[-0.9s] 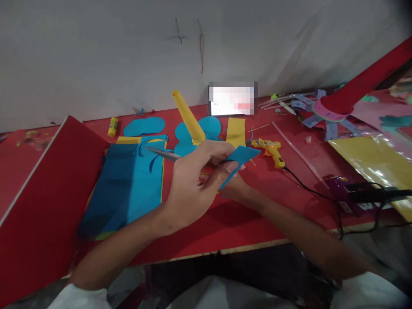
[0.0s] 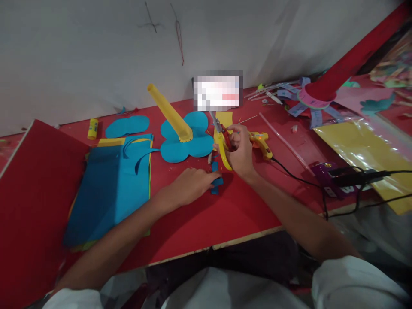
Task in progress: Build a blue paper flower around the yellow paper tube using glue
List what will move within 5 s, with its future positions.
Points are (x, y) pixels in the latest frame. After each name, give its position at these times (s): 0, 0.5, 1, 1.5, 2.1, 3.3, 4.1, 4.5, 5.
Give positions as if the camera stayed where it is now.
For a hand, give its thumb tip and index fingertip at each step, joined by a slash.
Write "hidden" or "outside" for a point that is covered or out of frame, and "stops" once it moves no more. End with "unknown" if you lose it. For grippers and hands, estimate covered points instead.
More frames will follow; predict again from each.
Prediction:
scissors with red and yellow handles: (218, 131) (198, 157) (200, 150) (196, 171) (187, 180) stops
bunch of blue paper strips: (218, 181) (217, 201) (215, 203) (217, 180) (197, 154) (194, 151) (196, 151) (190, 150) (196, 155)
single blue paper strip: (214, 176) hidden hidden hidden hidden (206, 166) (209, 165) (222, 143) (225, 144)
left hand: (212, 185)/(220, 178) (213, 197)/(215, 201) (207, 195)/(218, 200) (222, 178)/(218, 180) (206, 143)/(192, 148) (200, 141)/(189, 148) (205, 143)/(194, 151) (196, 134)/(195, 146) (209, 144)/(191, 146)
right hand: (214, 144)/(228, 132) (207, 163)/(203, 149) (211, 160)/(204, 144) (202, 171)/(197, 164) (213, 155)/(206, 165) (202, 163)/(209, 167) (206, 156)/(207, 155) (225, 136)/(226, 133) (196, 181)/(196, 172)

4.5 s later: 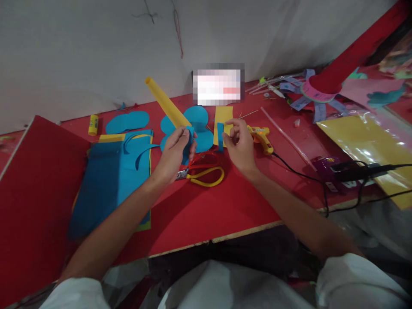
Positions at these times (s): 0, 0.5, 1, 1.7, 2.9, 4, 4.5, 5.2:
bunch of blue paper strips: (188, 144) (194, 150) (197, 142) (195, 154) (196, 145) (200, 152) (204, 152) (203, 156)
left hand: (193, 128)/(194, 141) (207, 138)/(189, 140) (211, 143)/(192, 143) (206, 140)/(196, 136) (207, 141)/(196, 135) (207, 144)/(199, 145) (207, 141)/(202, 144) (204, 148)/(202, 150)
right hand: (224, 130)/(225, 127) (195, 176)/(195, 167) (193, 175)/(194, 165) (194, 176)/(193, 166) (194, 176)/(195, 168) (205, 150)/(209, 152) (209, 145)/(214, 152) (212, 144)/(211, 150)

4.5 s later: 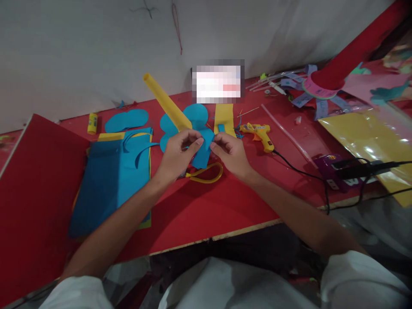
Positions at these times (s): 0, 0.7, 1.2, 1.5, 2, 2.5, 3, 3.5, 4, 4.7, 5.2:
scissors with red and yellow handles: (186, 173) (186, 173) (186, 173) (186, 173) (186, 173) (186, 173) (191, 165) (206, 143) (197, 148) stops
bunch of blue paper strips: (203, 150) (202, 154) (201, 149) (186, 140) (190, 128) (185, 119) (178, 105) (159, 90) (152, 88) (143, 85) (145, 85)
left hand: (206, 139)/(202, 142) (204, 146)/(202, 148) (206, 151)/(204, 156) (202, 139)/(197, 138) (199, 132)/(187, 147) (195, 128)/(184, 144) (201, 137)/(184, 153) (183, 118)/(172, 140) (175, 117)/(165, 135) stops
right hand: (208, 143)/(214, 149) (212, 142)/(210, 148) (209, 141)/(212, 146) (211, 139)/(215, 145) (197, 158)/(202, 159) (196, 172)/(192, 166) (191, 168)/(191, 158) (205, 162)/(202, 164) (194, 170)/(206, 171) stops

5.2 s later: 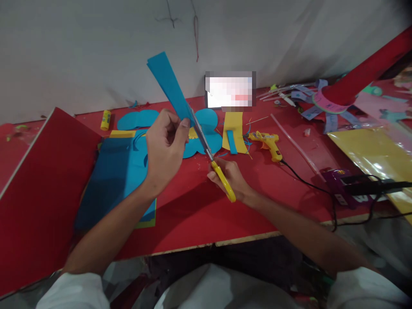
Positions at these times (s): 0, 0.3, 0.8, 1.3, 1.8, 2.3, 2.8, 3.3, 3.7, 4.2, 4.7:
bunch of blue paper strips: (170, 88) (169, 90) (171, 91) (180, 97) (184, 102) (182, 105) (180, 110) (192, 123) (191, 123) (187, 124) (191, 128)
left hand: (191, 119)/(181, 136) (191, 119)/(181, 135) (192, 119)/(180, 137) (194, 124)/(182, 141) (196, 128)/(186, 143) (197, 118)/(181, 139) (191, 116)/(176, 139) (201, 127)/(186, 145) (204, 127)/(188, 143) (195, 119)/(178, 142) (199, 124)/(179, 145)
right hand: (202, 173)/(215, 175) (201, 173)/(216, 175) (205, 170)/(214, 173) (202, 173)/(213, 173) (200, 173)/(214, 174) (199, 174)/(216, 175) (199, 176)/(215, 179) (202, 171)/(214, 174) (201, 171)/(216, 176) (199, 175)/(207, 174) (209, 159)/(205, 171)

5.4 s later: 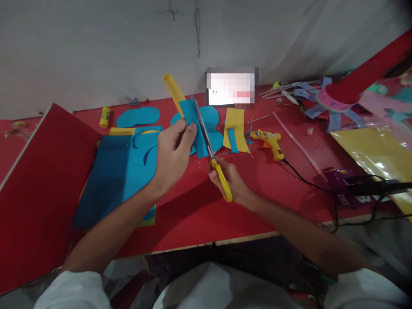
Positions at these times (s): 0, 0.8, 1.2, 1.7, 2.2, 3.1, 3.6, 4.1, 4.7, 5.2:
scissors with red and yellow handles: (210, 152) (208, 154) (208, 154) (213, 157) (208, 155) (209, 154) (211, 155) (139, 194) (145, 194) (145, 194)
bunch of blue paper strips: (196, 128) (193, 129) (193, 130) (192, 130) (192, 128) (197, 135) (195, 134) (204, 140) (214, 158) (212, 157)
left hand: (204, 124)/(182, 145) (196, 118)/(181, 141) (197, 119)/(180, 143) (199, 117)/(180, 142) (196, 117)/(180, 142) (199, 121)/(184, 145) (196, 123)/(181, 150) (211, 131)/(190, 155) (218, 151)/(207, 161) (216, 148)/(204, 158)
right hand: (200, 172)/(213, 173) (201, 173)/(211, 174) (198, 174)/(214, 175) (212, 170)/(206, 174) (206, 174)/(211, 178) (201, 171)/(210, 174) (199, 171)/(213, 174) (158, 197)/(155, 195) (224, 146)/(222, 147) (220, 147)/(224, 157)

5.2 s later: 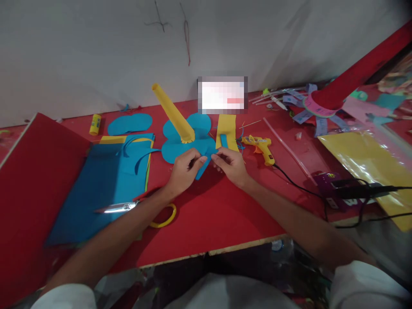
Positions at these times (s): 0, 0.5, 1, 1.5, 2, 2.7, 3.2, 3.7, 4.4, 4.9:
bunch of blue paper strips: (204, 165) (199, 168) (210, 164) (207, 165) (209, 164) (207, 160) (207, 159) (213, 151) (218, 163) (215, 159)
left hand: (207, 156)/(196, 166) (198, 149)/(193, 151) (213, 161)/(204, 160) (210, 156)/(197, 160) (211, 158)/(198, 166) (212, 158)/(197, 157) (207, 158)/(201, 151) (213, 167)/(212, 150) (219, 172)/(215, 151) (215, 165)/(209, 155)
right hand: (211, 155)/(216, 164) (206, 163)/(204, 160) (207, 160)/(214, 164) (206, 162)/(208, 165) (206, 161)/(213, 166) (205, 162)/(214, 167) (207, 162)/(208, 156) (208, 159)/(213, 162) (210, 160)/(212, 160) (216, 152)/(225, 163)

